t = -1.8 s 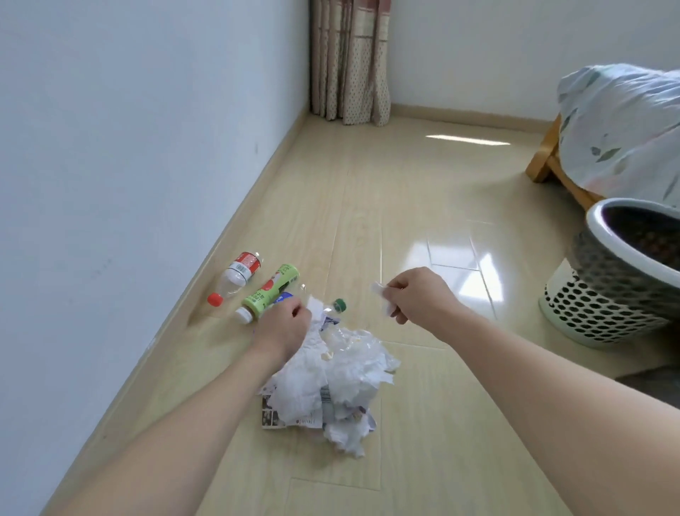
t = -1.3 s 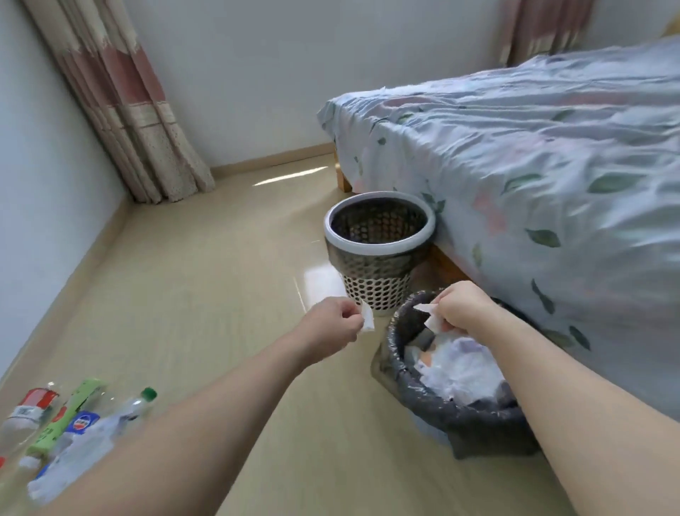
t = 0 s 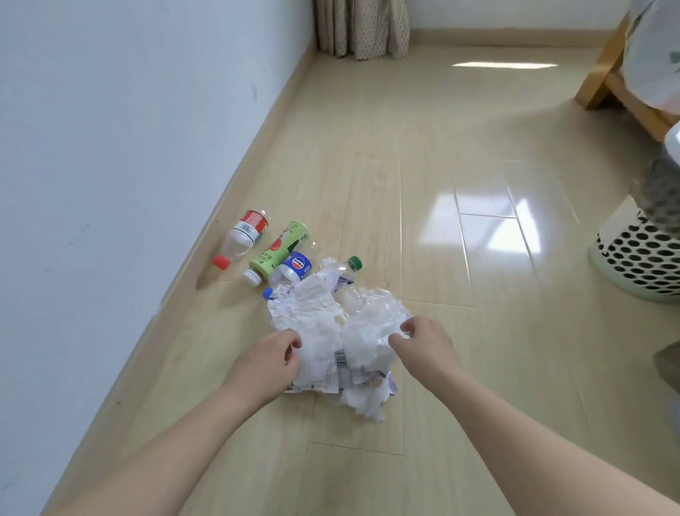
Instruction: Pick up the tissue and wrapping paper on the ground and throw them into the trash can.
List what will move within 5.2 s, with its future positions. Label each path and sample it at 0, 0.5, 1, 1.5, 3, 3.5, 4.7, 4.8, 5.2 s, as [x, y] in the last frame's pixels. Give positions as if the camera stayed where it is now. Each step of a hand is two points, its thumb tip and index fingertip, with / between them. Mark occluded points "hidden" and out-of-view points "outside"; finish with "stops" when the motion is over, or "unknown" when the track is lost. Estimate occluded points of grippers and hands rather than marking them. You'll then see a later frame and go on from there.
white tissue sheet: [313, 346] [320, 342] [314, 334] [316, 351] outside outside hidden hidden hidden
white tissue piece: [370, 338] [358, 334] [384, 335] [400, 373] outside outside hidden hidden hidden
torn white tissue: hidden hidden hidden hidden hidden hidden [330, 388] [333, 386] [439, 381]
left hand: [294, 349]/[301, 347] [306, 345]/[310, 327] [313, 336]/[320, 342] [314, 380]/[316, 369] outside outside [267, 366]/[276, 368] [271, 357]/[280, 358] [327, 349]/[335, 341]
right hand: [395, 337]/[399, 333] [383, 308]/[387, 329] [393, 311]/[397, 326] [406, 341]/[411, 356] outside outside [359, 393]/[355, 400] [362, 392]/[360, 401] [471, 378]/[465, 386]

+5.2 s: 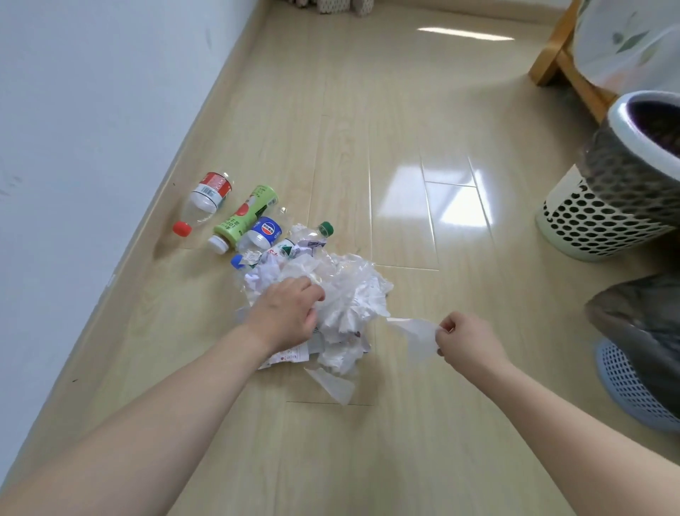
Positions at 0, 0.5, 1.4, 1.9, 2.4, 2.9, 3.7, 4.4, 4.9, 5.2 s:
torn white tissue: [416, 335] [487, 367] outside hidden hidden hidden hidden hidden hidden hidden
small white tissue scrap: hidden [427, 351] outside hidden hidden hidden hidden hidden hidden hidden
crumpled white tissue: [348, 305] [348, 305] hidden hidden hidden [359, 313] [485, 262] outside hidden hidden
white tissue scrap: hidden hidden hidden hidden hidden hidden [360, 317] [380, 322] [393, 326] [393, 326]
left hand: [308, 312]/[315, 304] [418, 350]/[415, 336] outside outside [447, 275]/[442, 267] [343, 370]/[329, 364] [397, 312]/[406, 304] outside [634, 239]/[635, 241] [419, 306]/[425, 304]
right hand: [445, 331]/[440, 338] [528, 374]/[518, 376] outside outside [483, 274]/[482, 281] [379, 318]/[372, 308] [488, 254]/[504, 268] outside outside [474, 297]/[462, 278]

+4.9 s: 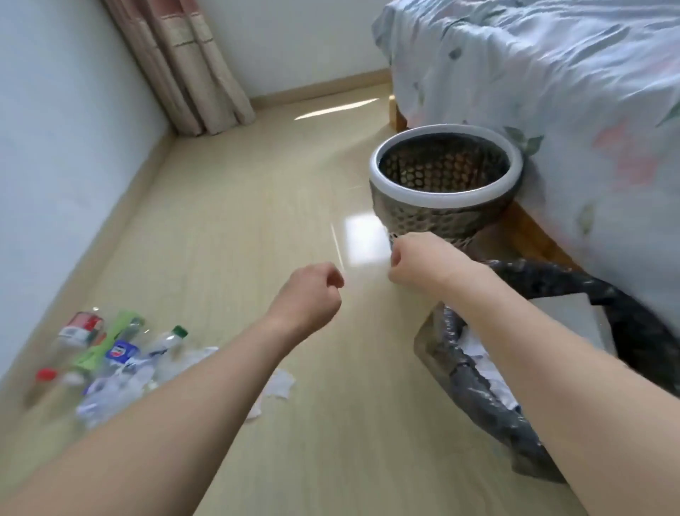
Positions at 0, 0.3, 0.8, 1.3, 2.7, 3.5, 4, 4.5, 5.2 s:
white tissue scrap: [279, 384] [279, 384] [331, 350] [401, 302] hidden hidden hidden hidden hidden
white tissue fragment: hidden hidden hidden [226, 409] [223, 397] [548, 302] hidden hidden hidden
lavender-white paper piece: hidden hidden hidden hidden [211, 397] [479, 282] [501, 336] stops
left hand: [325, 286]/[344, 282] [192, 401]/[206, 395] [246, 422]/[252, 420] [298, 320]/[303, 321] [198, 406]/[208, 413] [492, 278]/[479, 291] [429, 288]/[445, 289] [65, 402]/[87, 404] outside/[97, 485]
right hand: [398, 268]/[396, 267] [274, 367]/[272, 349] [300, 390]/[299, 392] [403, 295]/[399, 296] [249, 399]/[252, 399] [527, 285]/[532, 292] [529, 277]/[506, 279] [157, 385]/[160, 369] [163, 438]/[175, 432]

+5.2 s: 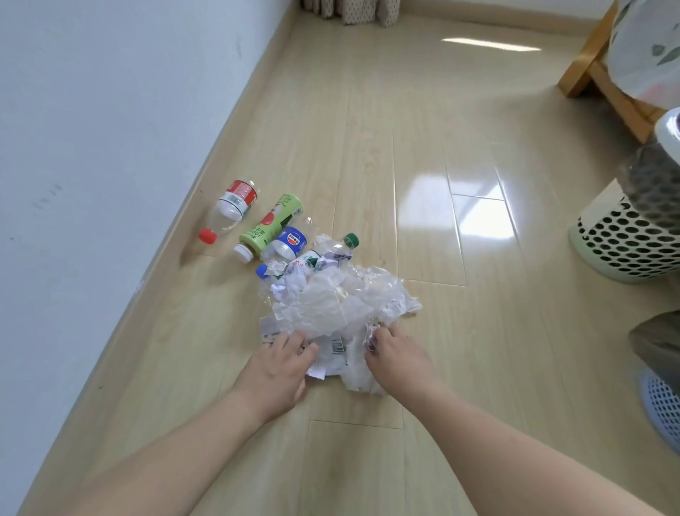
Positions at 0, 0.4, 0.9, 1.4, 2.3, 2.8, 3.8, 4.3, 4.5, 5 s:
printed wrapper with photos: [310, 360] [296, 395] [457, 292] outside hidden hidden hidden hidden hidden hidden
small crumpled wrapper: [371, 340] [433, 329] [560, 304] outside hidden hidden hidden hidden hidden hidden
black and silver snack packet: [336, 353] [336, 353] [336, 353] [336, 353] [336, 353] [321, 362] [289, 347] [516, 261] outside outside
flat white tissue: hidden hidden hidden hidden hidden [316, 305] [356, 299] [648, 271] outside outside
left hand: [283, 400]/[299, 366] [287, 339]/[297, 344] [424, 265]/[444, 264] outside [390, 269]/[387, 258] [303, 399]/[302, 371] [262, 362]/[286, 345] [486, 267]/[510, 260] outside outside
right hand: [374, 346]/[374, 342] [397, 334]/[400, 353] [586, 292]/[580, 308] outside [470, 278]/[443, 258] [347, 307]/[349, 293] [369, 280]/[383, 276] outside/[650, 231] outside outside

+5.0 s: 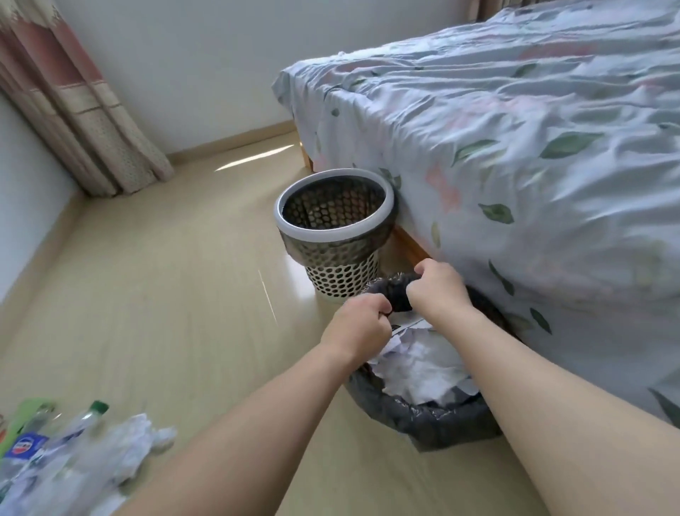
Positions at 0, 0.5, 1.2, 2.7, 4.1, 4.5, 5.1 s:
black and silver snack packet: [299, 331] [370, 340] stops
crumpled lavender paper: hidden hidden outside outside [18, 405] [322, 299] hidden
tiny white paper scrap: hidden hidden hidden outside [100, 369] [379, 275] hidden
left hand: [375, 315]/[390, 309] [54, 405]/[91, 378] outside outside outside [292, 304]/[301, 319] [140, 364]/[154, 371]
right hand: [420, 288]/[415, 270] [116, 381]/[118, 347] outside outside [81, 365]/[108, 378] [375, 261]/[380, 285] [201, 316]/[206, 303]

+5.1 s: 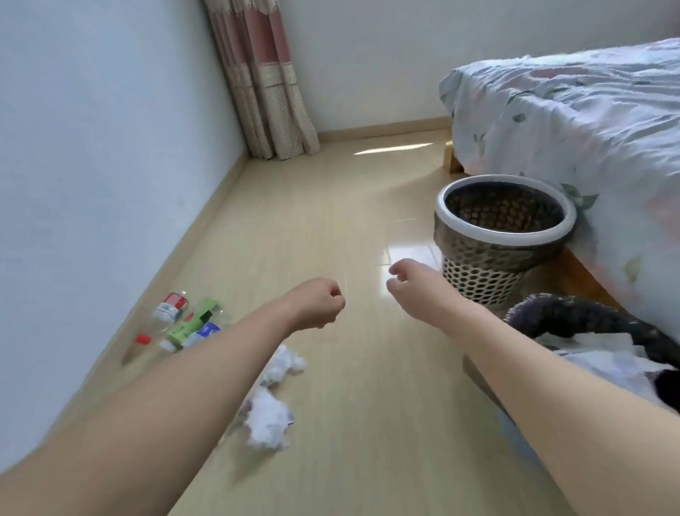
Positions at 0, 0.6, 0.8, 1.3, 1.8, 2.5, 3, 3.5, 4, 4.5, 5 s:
small translucent wrapper: hidden hidden hidden hidden hidden [212, 326] [455, 278] hidden hidden hidden hidden
purple-white wrapper: [246, 351] [246, 351] [246, 351] [240, 361] [232, 352] [271, 314] [513, 301] hidden hidden hidden hidden
left hand: [335, 299]/[338, 308] [115, 373]/[116, 378] [161, 359]/[167, 363] [183, 358]/[188, 367] [184, 370]/[188, 373] [201, 329]/[205, 332] [439, 282]/[446, 286] [425, 290]/[432, 295] [186, 331]/[194, 334] [170, 361]/[179, 337] [176, 353]/[182, 351]
right hand: [394, 276]/[390, 268] [210, 352]/[217, 342] [226, 343]/[235, 334] [225, 347]/[230, 357] [222, 340]/[215, 351] [254, 295]/[249, 309] [534, 281]/[520, 285] [518, 279]/[509, 280] [272, 319]/[270, 318] [235, 323]/[236, 330] [228, 321]/[227, 327]

